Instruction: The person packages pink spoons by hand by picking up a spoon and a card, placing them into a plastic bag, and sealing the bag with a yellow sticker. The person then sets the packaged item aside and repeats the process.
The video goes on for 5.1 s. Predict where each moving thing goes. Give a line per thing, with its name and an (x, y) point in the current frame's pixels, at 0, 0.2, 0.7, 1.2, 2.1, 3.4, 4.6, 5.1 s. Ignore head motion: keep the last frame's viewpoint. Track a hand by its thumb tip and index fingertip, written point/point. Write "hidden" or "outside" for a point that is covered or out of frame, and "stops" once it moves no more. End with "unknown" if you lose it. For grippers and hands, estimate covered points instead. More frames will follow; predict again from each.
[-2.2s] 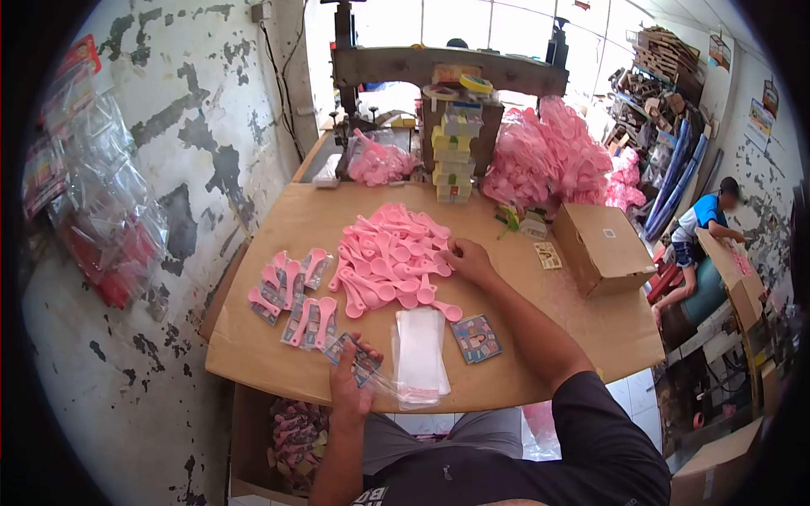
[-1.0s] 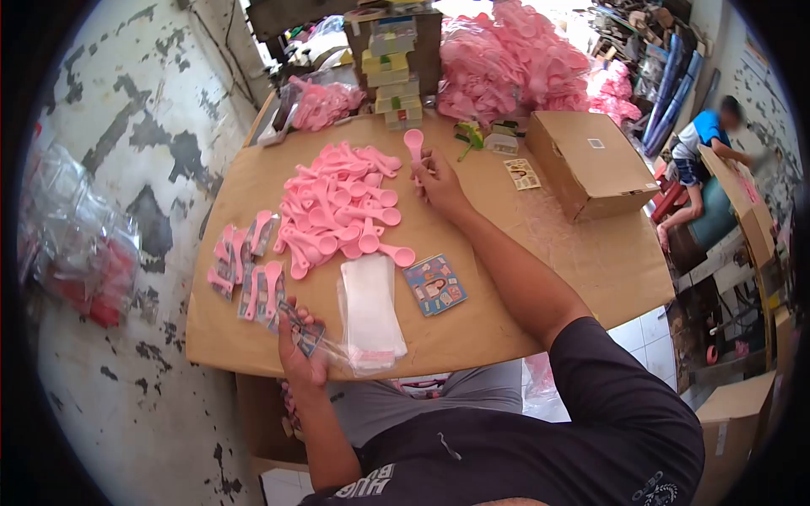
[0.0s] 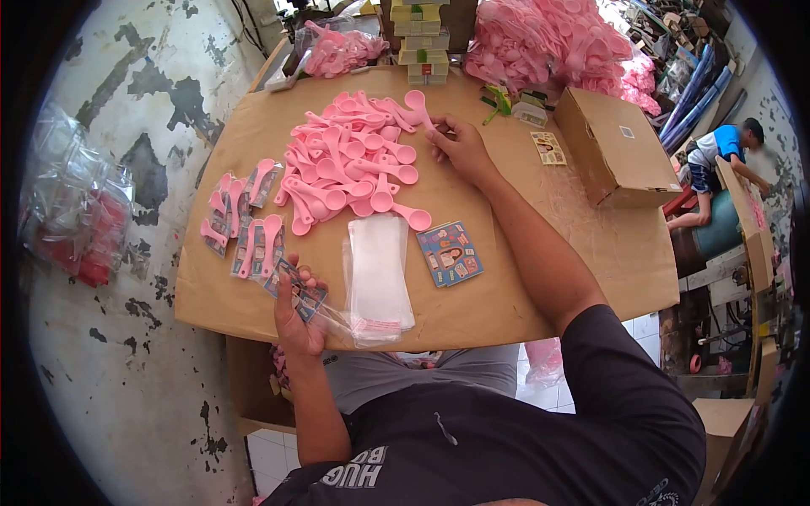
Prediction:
pink plastic spoon: (424, 115) (422, 116) (418, 119) (412, 123) (373, 204) (386, 308) (358, 295) (352, 290)
clear plastic bag with picture card inside: (301, 296) (301, 294) (302, 294) (301, 293) (270, 288) (310, 283) (370, 300) (362, 297)
left hand: (281, 272)/(295, 251) (281, 273)/(294, 252) (282, 276)/(294, 254) (285, 276)/(294, 253) (231, 283)/(243, 250) (274, 273)/(294, 238) (346, 273)/(376, 255) (340, 264)/(368, 248)
right hand: (429, 130)/(426, 121) (427, 131)/(424, 121) (426, 133)/(425, 120) (423, 135)/(423, 123) (403, 218)/(396, 205) (417, 321)/(412, 307) (401, 320)/(420, 301) (434, 360)/(427, 351)

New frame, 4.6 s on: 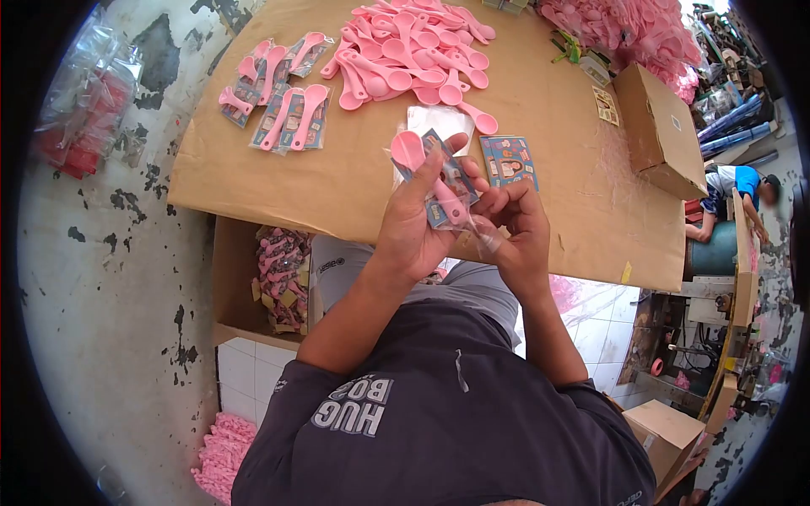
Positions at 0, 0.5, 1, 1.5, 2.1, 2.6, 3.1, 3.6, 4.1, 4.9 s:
pink plastic spoon: (430, 177) (418, 172) (505, 204) (486, 194) (516, 225) (489, 201) (513, 207) (504, 205) (515, 203) (267, 103)
clear plastic bag with picture card inside: (440, 186) (428, 182) (521, 212) (481, 225) (506, 239) (488, 233) (505, 236) (498, 239) (508, 239) (269, 110)
left hand: (427, 147)/(459, 138) (416, 137)/(445, 130) (431, 146)/(475, 145) (492, 193)/(488, 159) (511, 226)/(516, 168) (487, 201)/(486, 188) (495, 204)/(499, 189) (465, 204)/(475, 196) (494, 216)/(492, 190) (299, 115)/(294, 81)
right hand: (469, 216)/(493, 200) (513, 264)/(513, 250) (512, 211)/(520, 173) (519, 186)/(543, 152) (533, 183)/(540, 168) (591, 197)/(596, 193) (532, 206)/(526, 197) (531, 215)/(522, 214) (530, 217)/(532, 213) (572, 176)/(576, 165)

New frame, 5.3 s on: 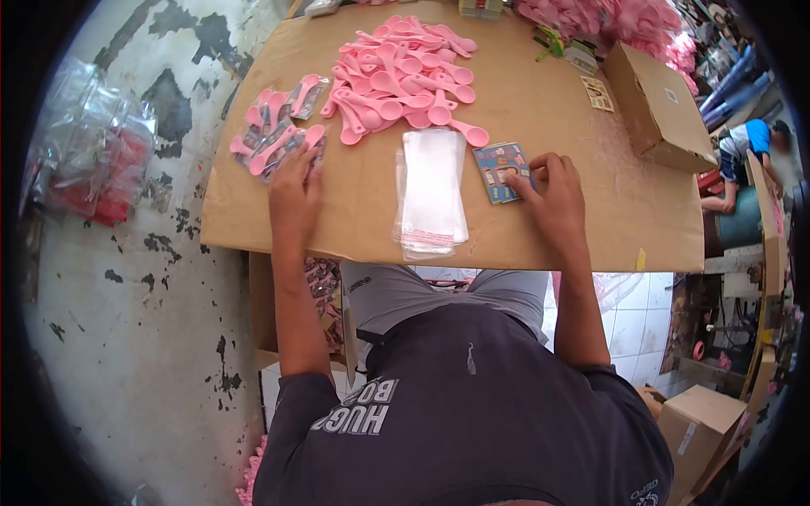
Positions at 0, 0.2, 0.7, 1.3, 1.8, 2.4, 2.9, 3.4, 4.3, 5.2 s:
blue picture card: (505, 172) (517, 167) (538, 164) (481, 243) (611, 184) (488, 192) (450, 191) (461, 204) (497, 188) (475, 191)
clear plastic bag: (430, 191) (430, 191) (422, 184) (407, 180) (408, 172) (412, 188) (365, 175) (378, 180) (415, 191) (442, 192)
left hand: (319, 164)/(313, 144) (342, 163)/(335, 159) (402, 180)/(390, 191) (390, 177)/(385, 183) (392, 180)/(385, 184) (401, 184)/(392, 188) (348, 171)/(347, 170) (374, 178)/(376, 165) (427, 174)/(429, 162) (471, 193)/(468, 170)
right hand: (514, 173)/(537, 167) (523, 168)/(540, 174) (540, 162)/(543, 173) (496, 241)/(494, 227) (609, 190)/(601, 179) (488, 200)/(486, 190) (452, 198)/(464, 195) (470, 215)/(467, 211) (502, 198)/(498, 195) (498, 204)/(499, 195)

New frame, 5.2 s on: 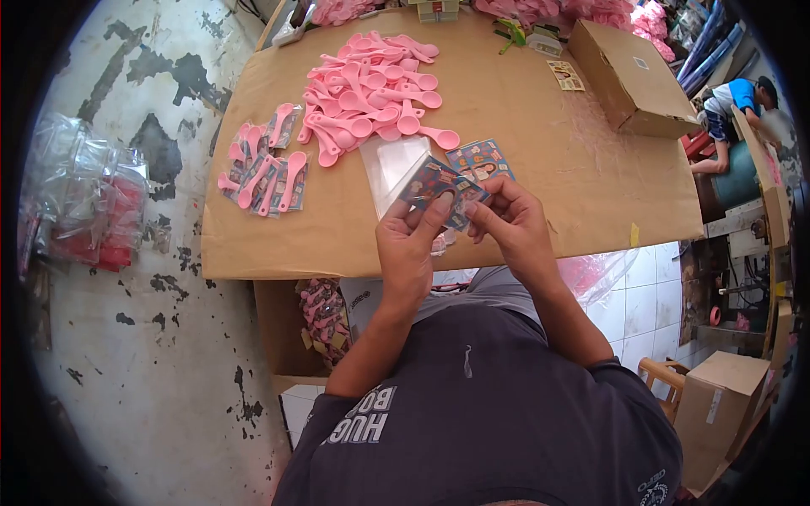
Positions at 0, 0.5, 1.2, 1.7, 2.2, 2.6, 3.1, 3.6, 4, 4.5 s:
blue picture card: (442, 194) (420, 197) (410, 222) (385, 222) (320, 231) (359, 239) (303, 217) (370, 196) (405, 209) (400, 219)
clear plastic bag: (415, 200) (404, 203) (412, 223) (388, 224) (328, 233) (365, 243) (315, 217) (378, 202) (406, 215) (408, 228)
pink plastic spoon: hidden hidden hidden hidden hidden (375, 85) (436, 147) (402, 203) (398, 209) (395, 214)
left hand: (441, 196)/(437, 174) (417, 201)/(411, 177) (399, 192)/(381, 150) (377, 195)/(383, 164) (286, 207)/(299, 191) (321, 217)/(347, 192) (258, 214)/(274, 180) (327, 182)/(349, 149) (369, 181)/(395, 160) (374, 177)/(413, 159)
right hand: (469, 202)/(471, 194) (462, 214)/(458, 206) (446, 221)/(443, 220) (419, 237)/(434, 214) (435, 198)/(421, 187) (384, 92)/(373, 82) (473, 131)/(473, 132) (457, 210)/(449, 203) (443, 226)/(450, 189) (450, 217)/(417, 211)

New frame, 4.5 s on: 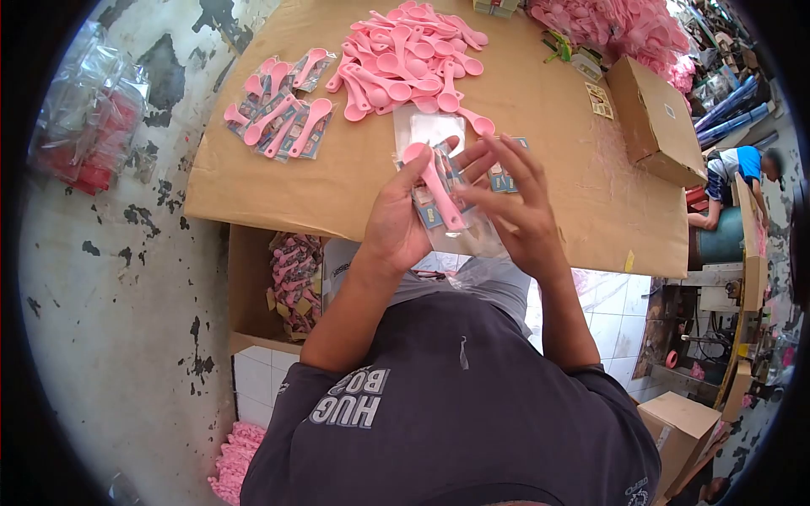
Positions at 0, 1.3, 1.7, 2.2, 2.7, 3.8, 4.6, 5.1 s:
blue picture card: (437, 190) (483, 241) (491, 251) (483, 247) (492, 248) (486, 254) (478, 237) (495, 236)
clear plastic bag: (443, 201) (486, 231) (496, 239) (486, 236) (494, 237) (491, 242) (479, 232) (496, 231)
pink plastic spoon: (433, 183) (489, 212) (494, 227) (487, 221) (497, 223) (497, 230) (477, 205) (496, 207)
left hand: (423, 140)/(464, 134) (492, 212)/(486, 158) (499, 227)/(495, 177) (492, 218)/(488, 171) (499, 225)/(499, 178) (498, 228)/(499, 183) (481, 203)/(473, 191) (483, 201)/(482, 192)
right hand: (486, 201)/(461, 186) (505, 175)/(509, 156) (544, 167)/(550, 155) (512, 184)/(516, 167) (522, 181)/(530, 171) (517, 180)/(522, 175) (578, 179)/(560, 184) (523, 209)/(518, 204)

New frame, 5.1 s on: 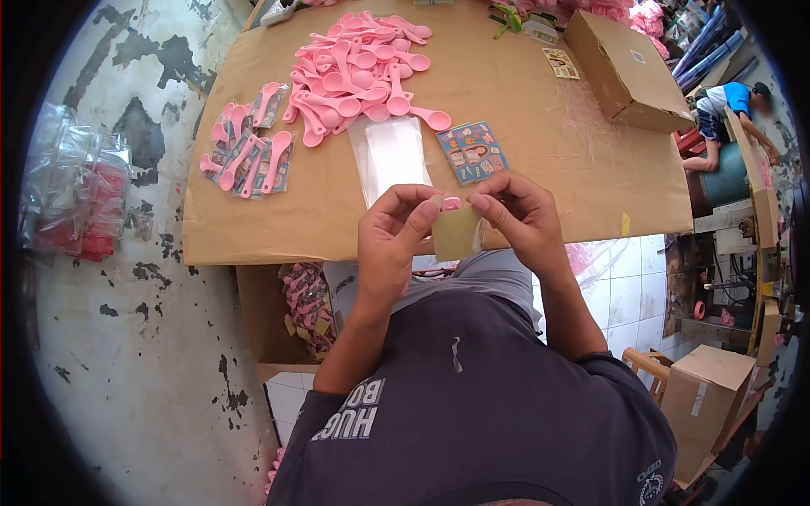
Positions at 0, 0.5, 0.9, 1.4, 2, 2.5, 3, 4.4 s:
blue picture card: (456, 233) (448, 234) (450, 230) (459, 243) (465, 239) (468, 246) (461, 239) (263, 155)
clear plastic bag: (456, 228) (448, 229) (451, 225) (459, 237) (465, 234) (468, 240) (461, 234) (262, 158)
pink plastic spoon: (451, 204) (449, 203) (448, 205) (459, 206) (464, 206) (464, 215) (459, 204) (262, 163)
left hand: (434, 201)/(433, 191) (429, 199)/(427, 189) (423, 197)/(429, 189) (440, 206)/(438, 194) (434, 210)/(437, 192) (424, 225)/(431, 218) (438, 214)/(411, 158) (277, 190)/(256, 163)
right hand: (479, 199)/(475, 195) (476, 204)/(472, 197) (473, 201)/(469, 194) (481, 204)/(477, 198) (489, 204)/(480, 193) (492, 211)/(483, 214) (480, 208)/(481, 177) (580, 125)/(578, 111)

